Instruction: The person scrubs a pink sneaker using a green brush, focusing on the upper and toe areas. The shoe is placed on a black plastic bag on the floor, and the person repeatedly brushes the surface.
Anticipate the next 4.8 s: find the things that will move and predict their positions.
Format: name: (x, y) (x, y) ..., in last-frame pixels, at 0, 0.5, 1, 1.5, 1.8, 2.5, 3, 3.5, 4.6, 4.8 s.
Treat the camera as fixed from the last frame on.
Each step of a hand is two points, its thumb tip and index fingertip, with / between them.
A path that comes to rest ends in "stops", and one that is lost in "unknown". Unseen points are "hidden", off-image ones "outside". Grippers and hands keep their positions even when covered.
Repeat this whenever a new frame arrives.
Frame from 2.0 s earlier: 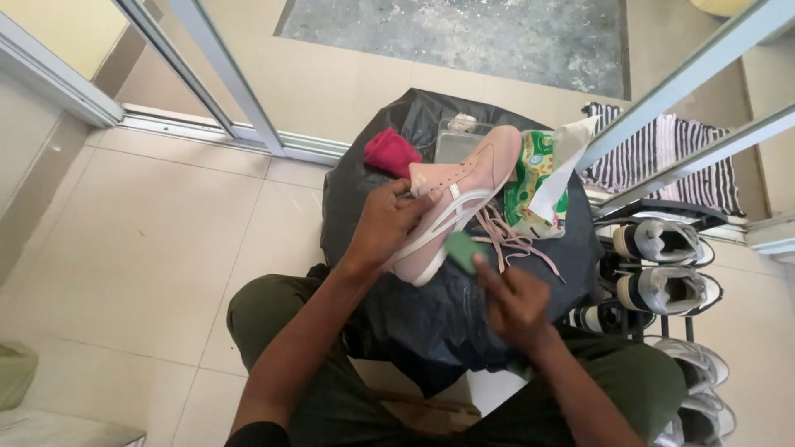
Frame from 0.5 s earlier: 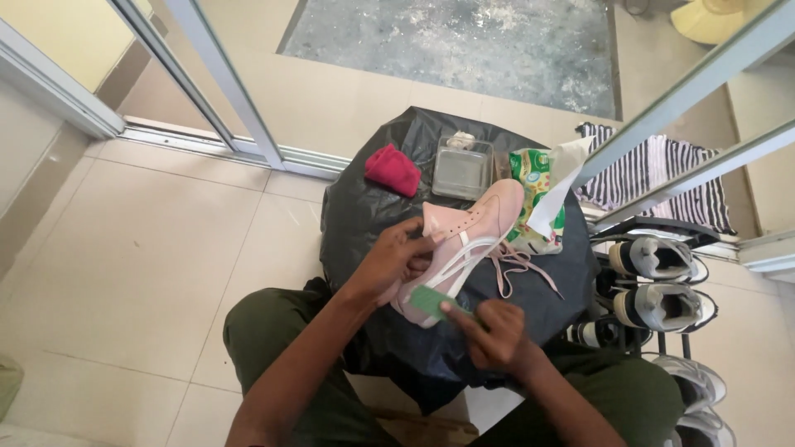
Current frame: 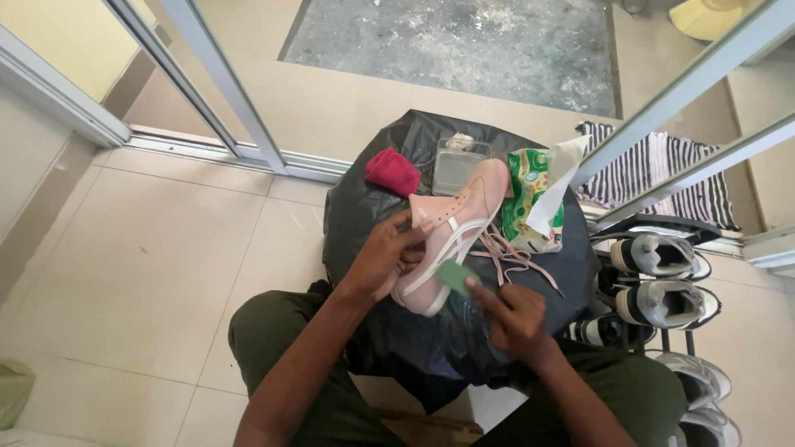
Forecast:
pink sneaker with white stripes: (451, 236) (434, 218) (439, 229) (436, 220) (432, 222) (430, 222) (432, 224) (443, 233) (439, 248) (444, 263)
green scrubbing brush: (458, 278) (448, 286) (449, 290) (454, 281) (447, 290) (446, 297) (429, 319) (460, 284) (483, 256) (507, 247)
left hand: (432, 226)/(429, 220) (414, 210)/(410, 210) (420, 221)/(417, 218) (414, 216)/(410, 212) (413, 216)/(406, 215) (409, 213)/(404, 213) (410, 218)/(408, 211) (426, 225)/(422, 219) (427, 233)/(424, 229) (432, 249)/(432, 242)
right hand: (487, 296)/(471, 282) (469, 310)/(458, 293) (477, 313)/(458, 296) (480, 309)/(461, 290) (475, 309)/(460, 293) (472, 314)/(460, 303) (463, 326)/(443, 316) (483, 303)/(469, 287) (505, 281)/(494, 263) (518, 275)/(516, 252)

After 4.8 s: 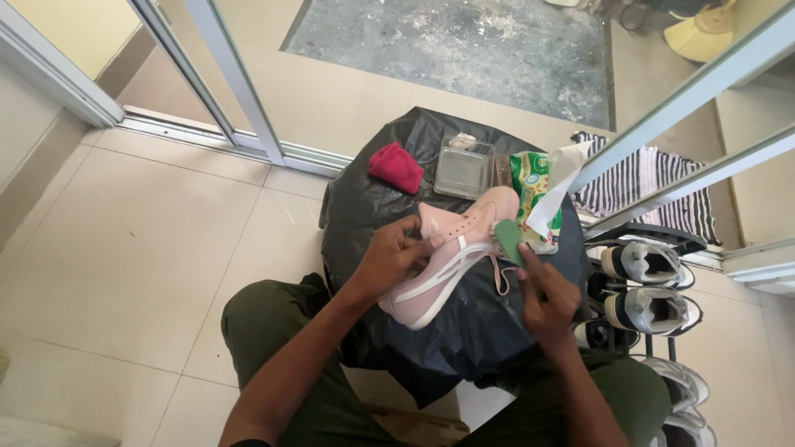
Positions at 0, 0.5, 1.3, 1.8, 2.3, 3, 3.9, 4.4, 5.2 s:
green scrubbing brush: (511, 242) (471, 264) (468, 254) (485, 242) (471, 249) (476, 246) (484, 241) (504, 233) (494, 233)
left hand: (438, 242)/(436, 235) (447, 251)/(426, 255) (438, 264)/(435, 254) (435, 272)/(435, 265) (440, 276)/(438, 272) (441, 273)/(437, 275) (446, 273)/(443, 276) (440, 274)/(437, 275) (441, 276)/(438, 255)
right hand: (520, 270)/(520, 248) (486, 295)/(486, 271) (483, 282)/(477, 260) (496, 270)/(493, 248) (484, 276)/(479, 252) (490, 274)/(484, 253) (498, 266)/(496, 247) (512, 260)/(513, 238) (505, 260)/(503, 239)

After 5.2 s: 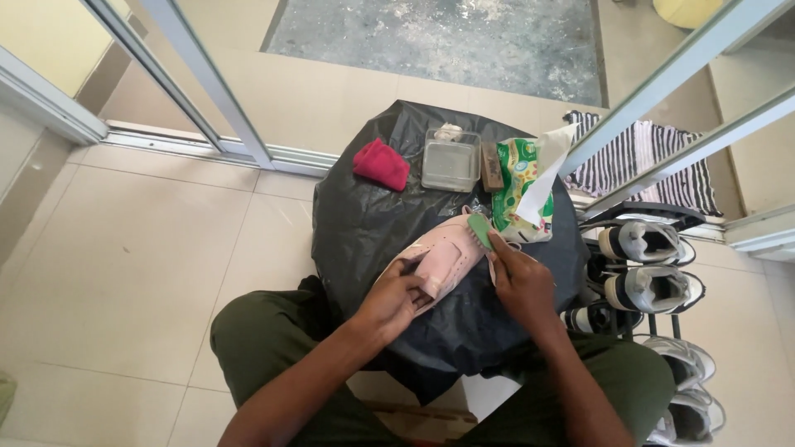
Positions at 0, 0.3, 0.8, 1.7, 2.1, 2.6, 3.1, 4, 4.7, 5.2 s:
green scrubbing brush: (481, 230) (455, 246) (451, 250) (477, 236) (472, 245) (483, 246) (471, 248) (453, 274) (457, 250) (445, 265)
left hand: (428, 278)/(425, 256) (426, 285)/(423, 248) (426, 285)/(423, 246) (434, 298)/(430, 260) (435, 284)/(434, 272) (422, 271)/(422, 262) (417, 283)/(421, 253) (444, 268)/(432, 262) (430, 258)/(426, 257) (439, 267)/(428, 250)
right hand: (494, 256)/(490, 235) (473, 273)/(467, 252) (476, 273)/(462, 254) (491, 261)/(485, 240) (487, 271)/(482, 249) (497, 272)/(494, 249) (485, 275)/(481, 251) (465, 305)/(460, 281) (471, 277)/(467, 253) (464, 284)/(457, 273)

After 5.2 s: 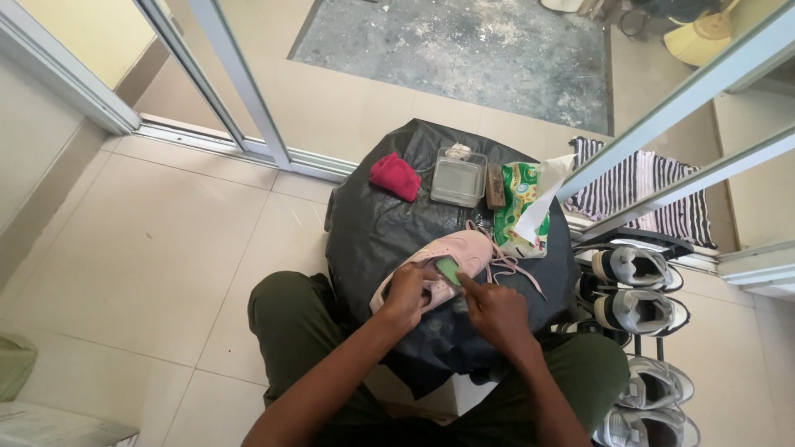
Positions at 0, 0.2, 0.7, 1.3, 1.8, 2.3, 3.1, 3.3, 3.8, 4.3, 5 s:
pink sneaker with white stripes: (431, 273) (432, 272) (433, 272) (437, 273) (429, 277) (426, 276) (428, 276) (425, 279) (409, 283) (416, 284) (417, 287)
green scrubbing brush: (450, 271) (452, 265) (503, 248) (486, 200) (455, 176) (456, 175) (471, 175) (476, 176) (495, 252) (486, 284) (463, 289)
left hand: (443, 272)/(434, 256) (443, 280)/(437, 261) (432, 300)/(435, 278) (440, 294)/(426, 274) (442, 300)/(426, 271) (433, 297)/(424, 265) (436, 293)/(452, 294) (425, 288)/(441, 292) (407, 296)/(423, 285) (418, 289)/(404, 281) (451, 295)/(432, 281)
right hand: (465, 289)/(459, 278) (468, 288)/(462, 270) (515, 275)/(513, 252) (496, 226)/(494, 205) (464, 191)/(461, 186) (465, 190)/(463, 182) (478, 191)/(474, 180) (486, 199)/(481, 181) (503, 278)/(504, 256) (489, 310)/(491, 291) (467, 319)/(468, 299)

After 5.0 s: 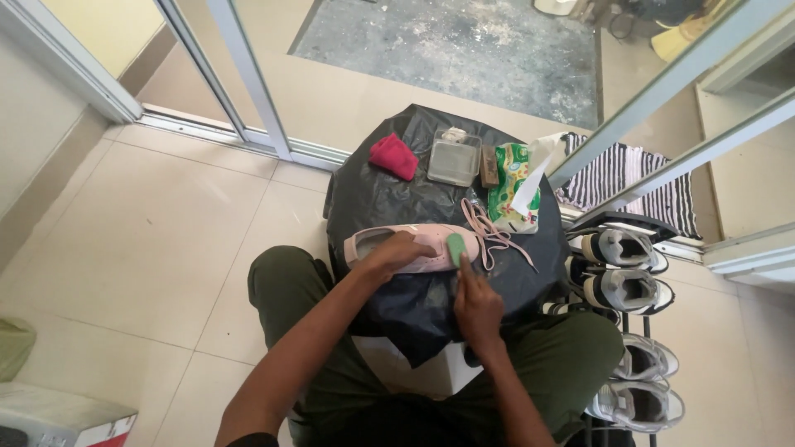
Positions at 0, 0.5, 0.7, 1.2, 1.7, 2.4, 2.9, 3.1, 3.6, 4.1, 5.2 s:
green scrubbing brush: (456, 250) (481, 246) (462, 253) (462, 246) (474, 245) (470, 254) (473, 255) (468, 221) (451, 214) stops
left hand: (444, 253)/(427, 245) (434, 253)/(429, 248) (437, 254)/(432, 249) (441, 239)/(425, 238) (434, 241)/(423, 239) (430, 240)/(422, 241) (427, 240)/(423, 242) (426, 239)/(422, 241) (427, 234)/(424, 237) stops
right hand: (459, 278)/(460, 257) (480, 269)/(483, 251) (465, 280)/(466, 260) (462, 275)/(464, 255) (474, 268)/(477, 248) (469, 283)/(472, 260) (473, 284)/(475, 263) (470, 247)/(471, 227) (458, 239)/(456, 220) (454, 242)/(451, 223) (454, 240)/(451, 216)

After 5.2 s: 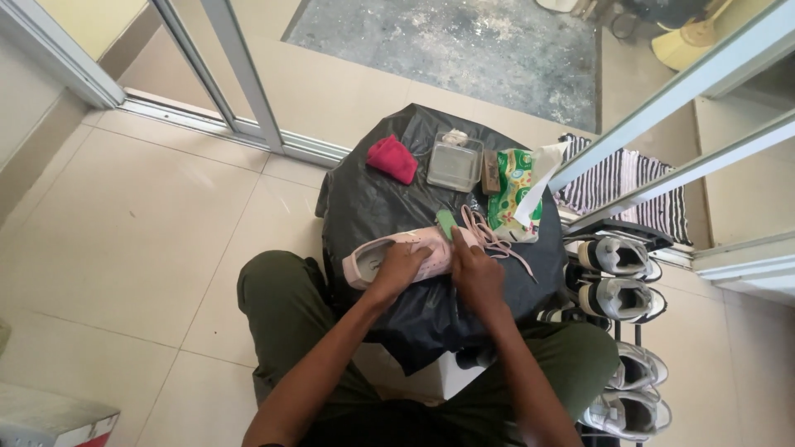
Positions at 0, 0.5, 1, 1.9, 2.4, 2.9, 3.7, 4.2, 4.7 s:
green scrubbing brush: (447, 225) (456, 227) (461, 229) (474, 231) (481, 232) (482, 233) (463, 260) stops
right hand: (455, 254)/(452, 229) (462, 255)/(462, 233) (466, 259)/(466, 236) (475, 259)/(478, 238) (483, 258)/(485, 238) (482, 260)/(485, 240) (464, 292)/(469, 266) (465, 299)/(468, 270) (467, 293)/(470, 266)

